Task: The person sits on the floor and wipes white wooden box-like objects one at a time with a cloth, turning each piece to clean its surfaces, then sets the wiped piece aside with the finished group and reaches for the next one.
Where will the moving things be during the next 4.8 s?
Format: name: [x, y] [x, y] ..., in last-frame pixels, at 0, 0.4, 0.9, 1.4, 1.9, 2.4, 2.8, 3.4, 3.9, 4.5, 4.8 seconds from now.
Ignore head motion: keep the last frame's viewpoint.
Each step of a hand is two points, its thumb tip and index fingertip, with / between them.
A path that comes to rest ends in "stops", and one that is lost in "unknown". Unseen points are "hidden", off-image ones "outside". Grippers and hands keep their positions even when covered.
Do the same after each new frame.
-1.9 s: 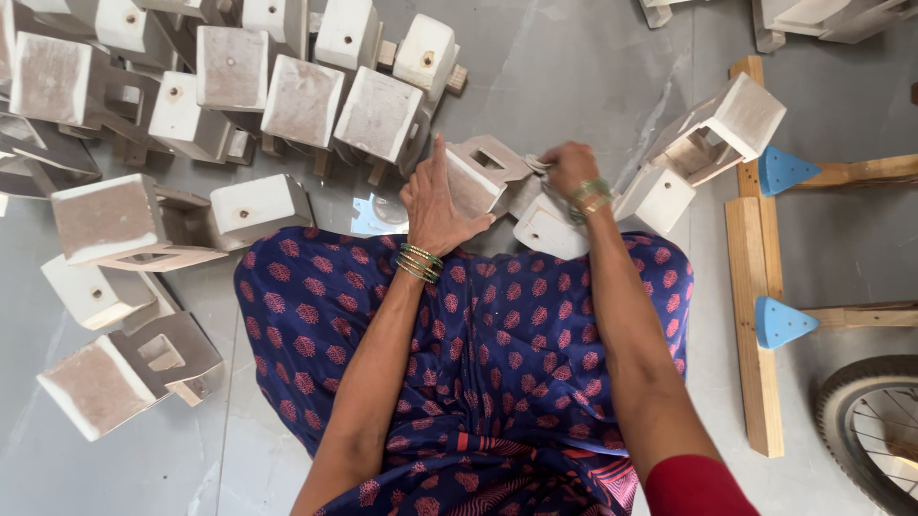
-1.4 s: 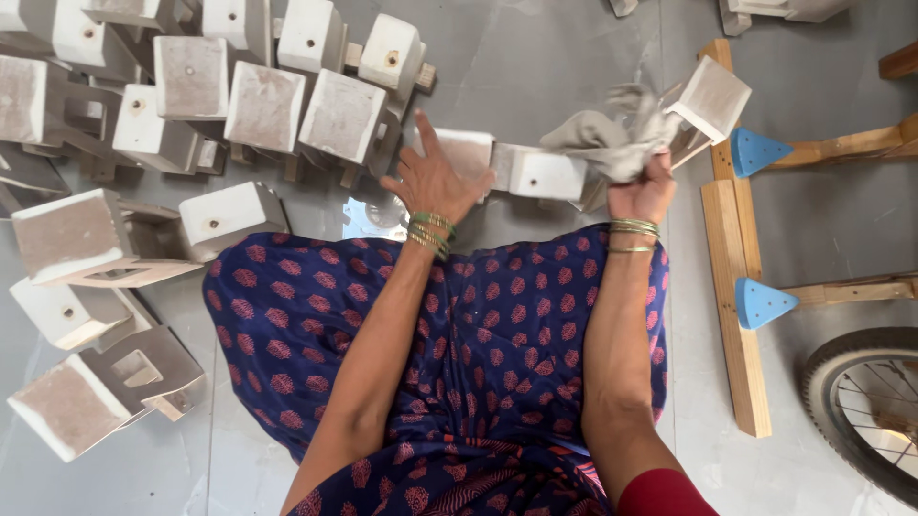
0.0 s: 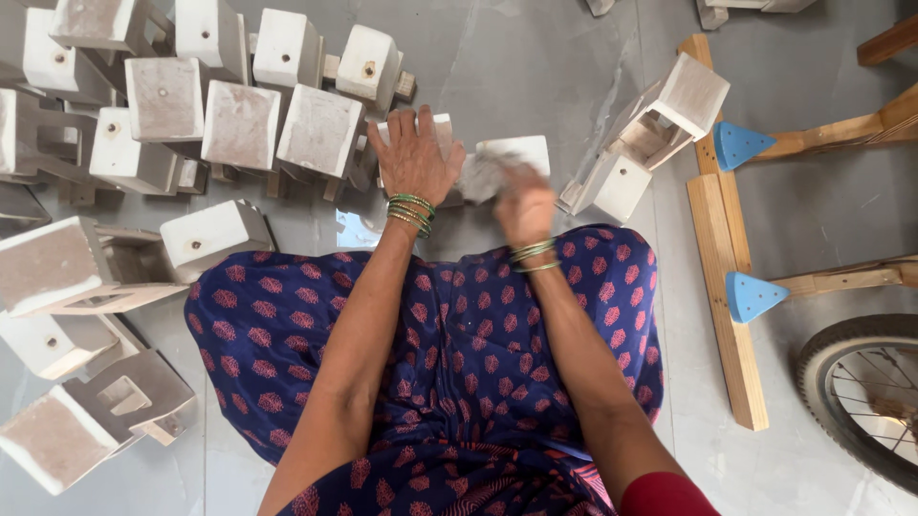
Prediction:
white wooden toy truck body: [462, 165] [461, 164] [461, 164] [463, 162] [462, 161] [461, 160] [457, 181] [438, 198] stops
crumpled off-white cloth: [488, 175] [489, 149] [529, 134] [540, 129] [581, 145] [493, 145] [524, 126] [491, 150] [482, 170] [496, 159] [508, 127]
left hand: [460, 146]/[423, 110] [459, 144]/[424, 111] [460, 146]/[424, 114] [458, 143]/[425, 119] [456, 143]/[423, 119] [463, 149]/[424, 105] [457, 210]/[413, 130] [431, 208]/[367, 160] [427, 204]/[365, 160] stops
right hand: [511, 192]/[500, 161] [476, 181]/[480, 145] [545, 132]/[554, 121] [550, 129]/[549, 134] [580, 154]/[599, 132] [501, 184]/[480, 152] [542, 165]/[540, 133] [479, 190]/[482, 145] [471, 206]/[471, 173] [474, 187]/[480, 160] [503, 160]/[510, 135]

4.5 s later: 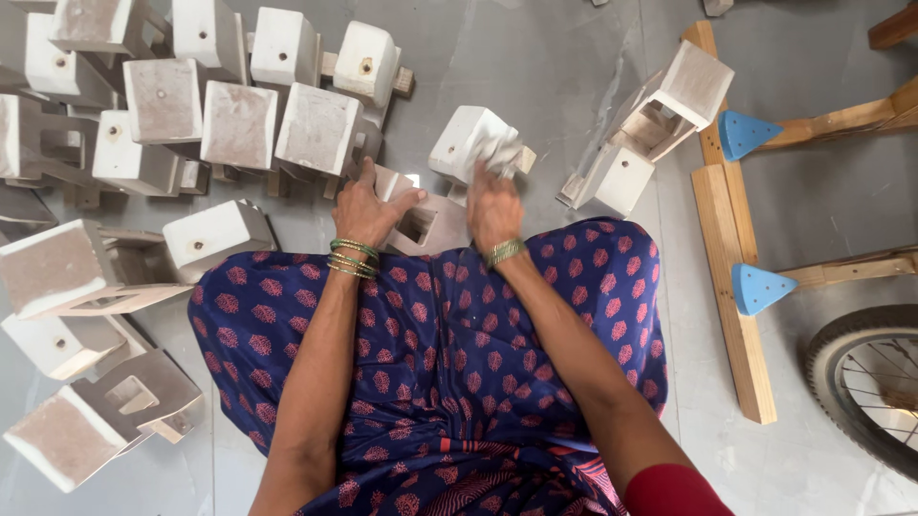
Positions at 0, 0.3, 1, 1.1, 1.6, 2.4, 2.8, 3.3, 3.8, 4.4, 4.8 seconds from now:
white wooden toy truck body: [440, 193] [442, 193] [443, 193] [443, 193] [443, 192] [470, 192] [488, 183] [486, 169] [478, 178] stops
crumpled off-white cloth: [498, 153] [509, 122] [528, 134] [526, 141] [513, 129] [556, 143] [576, 139] [587, 149] [571, 127] [493, 139] [442, 148]
left hand: [425, 199]/[363, 160] [425, 199]/[364, 160] [423, 197]/[361, 162] [423, 198]/[361, 163] [420, 196]/[360, 165] [424, 171]/[402, 154] [428, 161]/[405, 153] [453, 207]/[437, 174] [447, 158]/[427, 169] [414, 137]/[416, 157] [418, 143]/[410, 153]
right hand: [475, 183]/[482, 155] [504, 154]/[511, 130] [522, 162]/[531, 134] [514, 171]/[521, 143] [534, 130]/[540, 118] [538, 168]/[565, 142] [560, 160]/[590, 137] [560, 159]/[593, 155] [561, 141]/[582, 140] [495, 175]/[491, 149] [463, 197]/[450, 165]

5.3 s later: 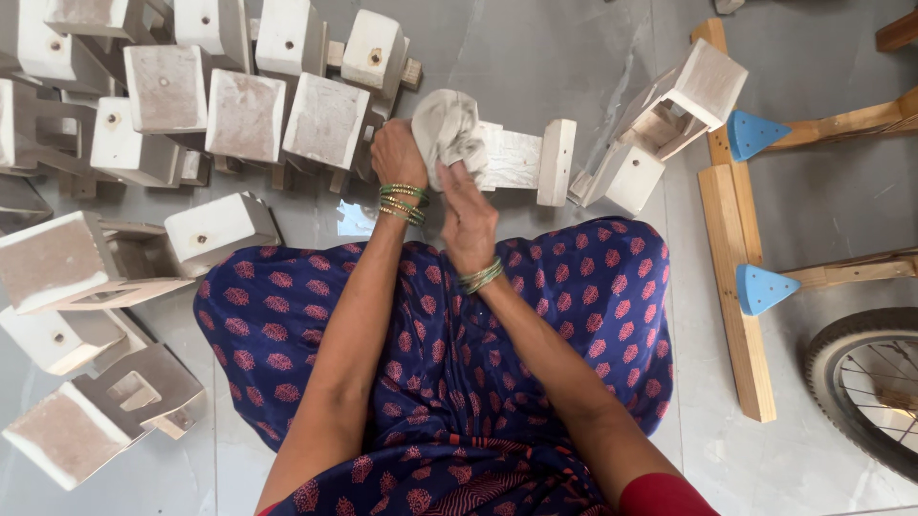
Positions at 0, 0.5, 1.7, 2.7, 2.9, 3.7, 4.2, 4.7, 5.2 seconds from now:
crumpled off-white cloth: [449, 132] [491, 131] [510, 123] [515, 157] [560, 121] [518, 130] [515, 117] [573, 130] [547, 123]
left hand: [416, 115]/[415, 129] [421, 102]/[415, 125] [413, 109]/[415, 135] [413, 111]/[416, 134] [415, 112]/[418, 134] [467, 124]/[420, 105] [485, 179]/[474, 110] stops
right hand: [458, 201]/[449, 167] [490, 181]/[482, 152] [518, 152]/[508, 120] [505, 154]/[524, 125] [549, 128]/[569, 124] [523, 146]/[517, 120] [521, 124]/[522, 104] [580, 140]/[575, 122] [545, 143]/[547, 125]

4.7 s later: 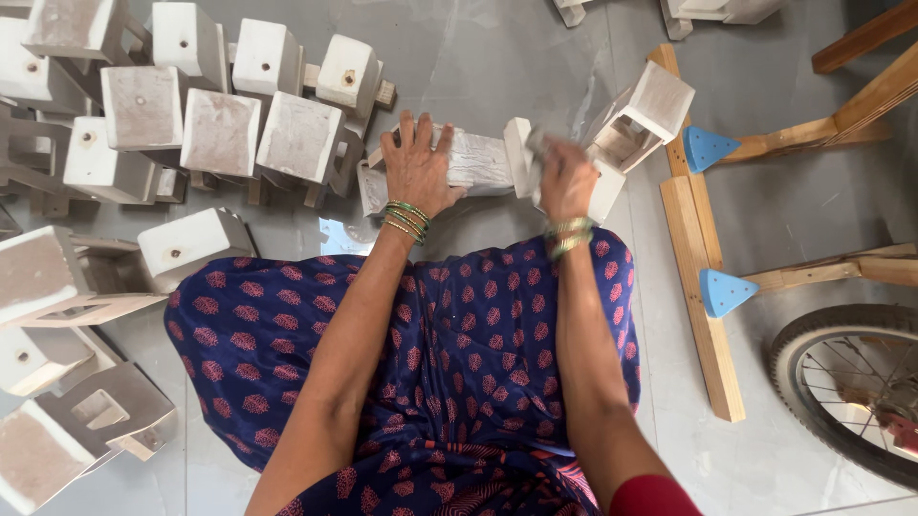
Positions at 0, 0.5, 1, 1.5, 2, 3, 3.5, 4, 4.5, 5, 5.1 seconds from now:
white wooden toy truck body: [453, 163] [454, 164] [453, 165] [455, 166] [455, 167] [450, 169] [453, 169] [444, 201] [441, 180] stops
crumpled off-white cloth: [542, 146] [518, 140] [493, 106] [549, 191] [537, 147] [513, 139] [540, 153] [530, 157] [528, 171] [499, 176] [500, 177]
left hand: [460, 195]/[446, 126] [462, 196]/[445, 129] [461, 196]/[445, 127] [462, 197]/[445, 129] [461, 202]/[444, 133] [457, 199]/[438, 132] [458, 202]/[441, 134] [400, 199]/[380, 214] [409, 185]/[407, 191] [404, 192]/[403, 192] [403, 192]/[402, 194]
right hand: [549, 155]/[544, 139] [516, 159]/[518, 142] [500, 134]/[501, 115] [542, 175]/[544, 162] [537, 119]/[522, 119] [514, 147]/[517, 128] [538, 158]/[549, 137] [505, 175]/[529, 144] [521, 189]/[538, 154] [514, 188]/[515, 169] [515, 194]/[513, 173]

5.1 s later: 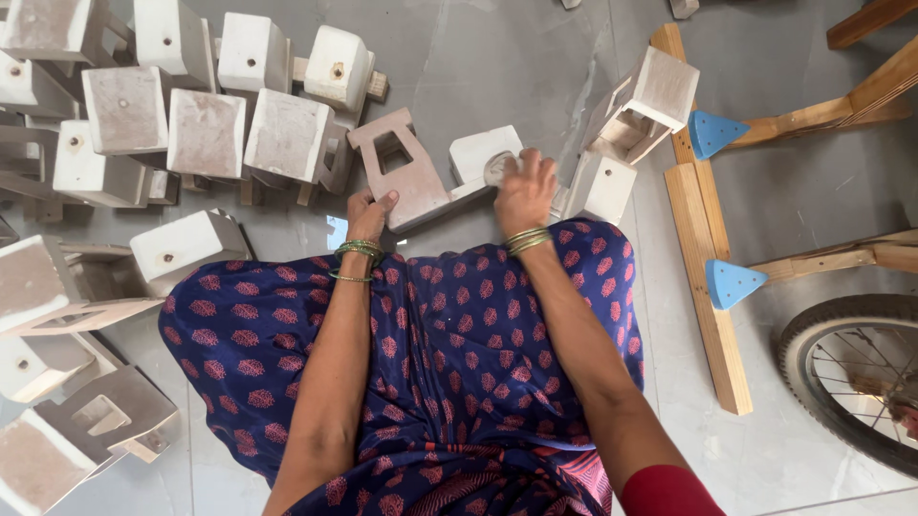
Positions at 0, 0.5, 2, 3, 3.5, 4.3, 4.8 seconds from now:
white wooden toy truck body: [442, 176] [441, 174] [458, 172] [464, 170] [466, 171] [467, 152] [444, 155]
crumpled off-white cloth: [499, 168] [483, 139] [415, 216] [385, 136] [462, 196] [447, 217] [520, 138]
left hand: [400, 186]/[400, 188] [404, 185]/[404, 183] [379, 169]/[408, 173] [418, 185]/[422, 185] [417, 182]/[420, 180] [408, 187]/[400, 173] [407, 190]/[399, 184]
right hand: [516, 185]/[513, 163] [460, 149]/[471, 121] [432, 219]/[418, 204] [384, 139]/[380, 134] [459, 215]/[448, 197] [458, 212]/[452, 199] [524, 160]/[522, 121]

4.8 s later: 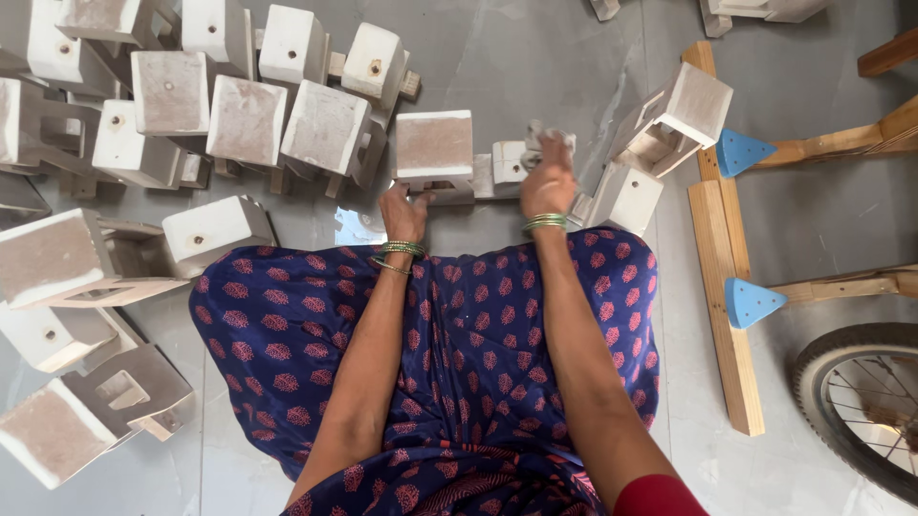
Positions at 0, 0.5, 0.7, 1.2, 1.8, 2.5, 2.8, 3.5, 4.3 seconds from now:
white wooden toy truck body: [468, 158] [463, 162] [462, 160] [494, 175] [497, 174] [498, 175] [500, 172] [490, 178] [499, 201]
crumpled off-white cloth: [545, 145] [535, 141] [530, 156] [475, 136] [435, 158] [440, 193] [443, 168] [485, 152] [592, 200]
left hand: [429, 190]/[421, 183] [428, 196]/[425, 191] [440, 202]/[413, 200] [445, 216]/[452, 201] [457, 211]/[463, 195] [457, 207]/[457, 181] [449, 206]/[446, 192] [429, 188]/[439, 181] [444, 216]/[453, 196]
right hand: [547, 167]/[548, 128] [537, 165]/[533, 130] [502, 181]/[486, 154] [497, 155]/[490, 120] [447, 177]/[436, 129] [473, 218]/[449, 175] [467, 191]/[446, 142] [498, 177]/[501, 150] [616, 205]/[631, 181]

